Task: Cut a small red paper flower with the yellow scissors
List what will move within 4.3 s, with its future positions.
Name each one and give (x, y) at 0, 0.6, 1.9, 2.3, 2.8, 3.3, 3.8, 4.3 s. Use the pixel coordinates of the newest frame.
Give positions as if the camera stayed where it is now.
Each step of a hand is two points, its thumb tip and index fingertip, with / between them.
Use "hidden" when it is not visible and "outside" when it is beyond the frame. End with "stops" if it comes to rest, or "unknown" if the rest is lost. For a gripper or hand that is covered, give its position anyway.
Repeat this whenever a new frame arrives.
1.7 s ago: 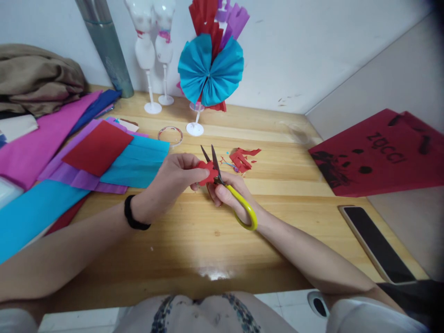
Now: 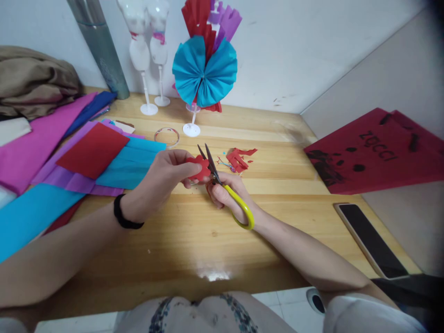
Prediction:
scissors with yellow and red handles: (221, 184) (220, 186) (219, 192) (218, 193) (239, 171) (233, 176) (242, 167) (240, 167)
small red paper flower: (201, 169) (197, 167) (191, 170) (189, 171) (195, 171) (203, 182) (212, 169) (207, 174)
left hand: (206, 169)/(197, 177) (201, 168)/(195, 173) (192, 174)/(189, 179) (188, 174)/(186, 180) (200, 173)/(194, 179) (212, 186)/(200, 191) (220, 176)/(210, 184) (211, 180)/(205, 187)
right hand: (211, 190)/(200, 189) (209, 188)/(201, 192) (203, 194)/(199, 198) (197, 200)/(203, 204) (211, 176)/(217, 161) (204, 182)/(213, 164) (216, 171)/(224, 156) (214, 174)/(219, 157)

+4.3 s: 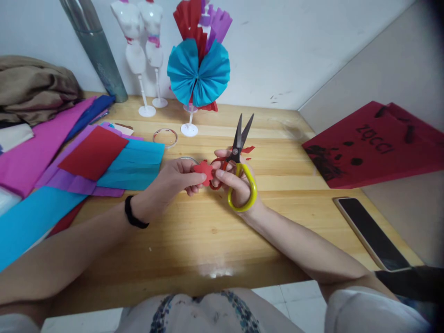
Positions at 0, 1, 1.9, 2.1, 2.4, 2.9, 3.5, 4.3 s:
scissors with yellow and red handles: (235, 164) (227, 167) (209, 213) stops
small red paper flower: (204, 172) (205, 176) (188, 154) (185, 150) (165, 144) (180, 155) (183, 159) (185, 158)
left hand: (208, 178)/(202, 185) (212, 176)/(202, 183) (191, 153)/(182, 161) (188, 151)/(180, 159) (169, 143)/(165, 150) (185, 156)/(175, 163) (180, 150)/(177, 164) (185, 154)/(178, 166)
right hand: (211, 171)/(215, 155) (205, 173)/(212, 158) (213, 213)/(204, 206) (208, 197)/(205, 196) (197, 189)/(199, 193) (175, 160)/(183, 159) (180, 157)/(191, 161) (182, 157)/(190, 161)

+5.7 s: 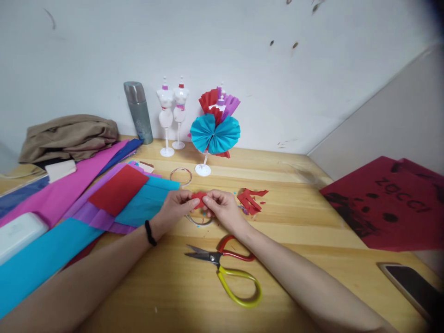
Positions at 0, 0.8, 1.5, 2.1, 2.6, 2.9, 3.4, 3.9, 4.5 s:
scissors with yellow and red handles: (223, 263) (223, 263) (223, 263) (223, 263) (223, 263) (223, 263) (223, 263) (223, 263) (224, 243)
small red paper flower: (200, 200) (199, 199) (206, 190) (198, 182) stops
thin white tape roll: (200, 212) (200, 212) (200, 212) (200, 212) (200, 212) (203, 207) (207, 194) (206, 192) (207, 207)
left hand: (204, 200)/(193, 209) (202, 198)/(191, 209) (191, 185)/(191, 206) (187, 180)/(184, 201) unknown
right hand: (198, 196)/(203, 204) (197, 200)/(204, 203) (205, 188)/(212, 195) (199, 181)/(205, 185) (197, 243)/(197, 251) (223, 229)/(219, 236) (199, 272)/(185, 242) (215, 235)/(206, 217) (225, 226)/(221, 232)

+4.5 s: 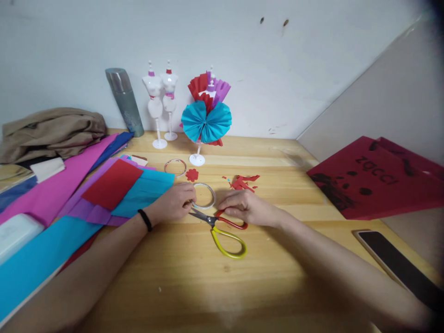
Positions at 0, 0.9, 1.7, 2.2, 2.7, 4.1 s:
scissors with yellow and red handles: (219, 227) (221, 244) stops
thin white tape roll: (203, 195) (203, 194) (206, 195) (209, 198) (211, 196) (213, 197)
right hand: (220, 211)/(217, 217) (207, 205)/(210, 212) (204, 200)/(209, 201) (213, 203)/(215, 202) (225, 188)/(219, 196) (225, 192)/(229, 200)

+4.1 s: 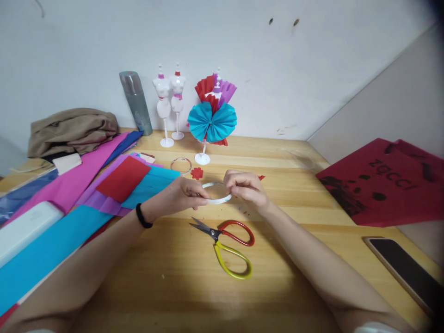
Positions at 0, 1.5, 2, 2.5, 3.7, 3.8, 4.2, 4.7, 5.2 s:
thin white tape roll: (216, 193) (209, 190) (203, 196) (200, 200) (200, 203) stops
small turquoise paper sheet: (151, 186) (151, 186) (151, 186) (151, 186) (152, 189) (148, 182) (141, 185) (199, 166) (209, 169)
left hand: (209, 202)/(208, 205) (202, 192)/(204, 197) (197, 205)/(199, 213) (194, 209)/(194, 218) (151, 179)/(153, 184) (147, 170)/(142, 173) (158, 162)/(152, 159) (198, 130)/(209, 135) (203, 154)/(207, 155)
right hand: (228, 189)/(231, 197) (215, 190)/(212, 187) unknown

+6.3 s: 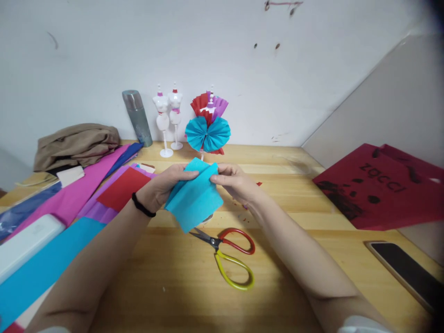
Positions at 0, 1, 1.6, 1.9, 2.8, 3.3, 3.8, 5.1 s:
small turquoise paper sheet: (194, 193) (198, 187) (206, 173) (202, 169) (207, 173) (205, 181) (202, 184) (204, 180)
left hand: (202, 174)/(208, 176) (204, 182)/(201, 179) (199, 165)/(195, 172) (197, 163)/(194, 167) (207, 184)/(211, 173) (213, 179)/(207, 182) (205, 158)/(200, 181) (208, 184)/(204, 190)
right hand: (208, 177)/(207, 180) (209, 172)/(212, 173) (217, 159)/(216, 160) (215, 162)/(221, 141) (212, 170)/(211, 170) (208, 170)/(212, 170) (210, 170)/(211, 170) (211, 170)/(217, 173)

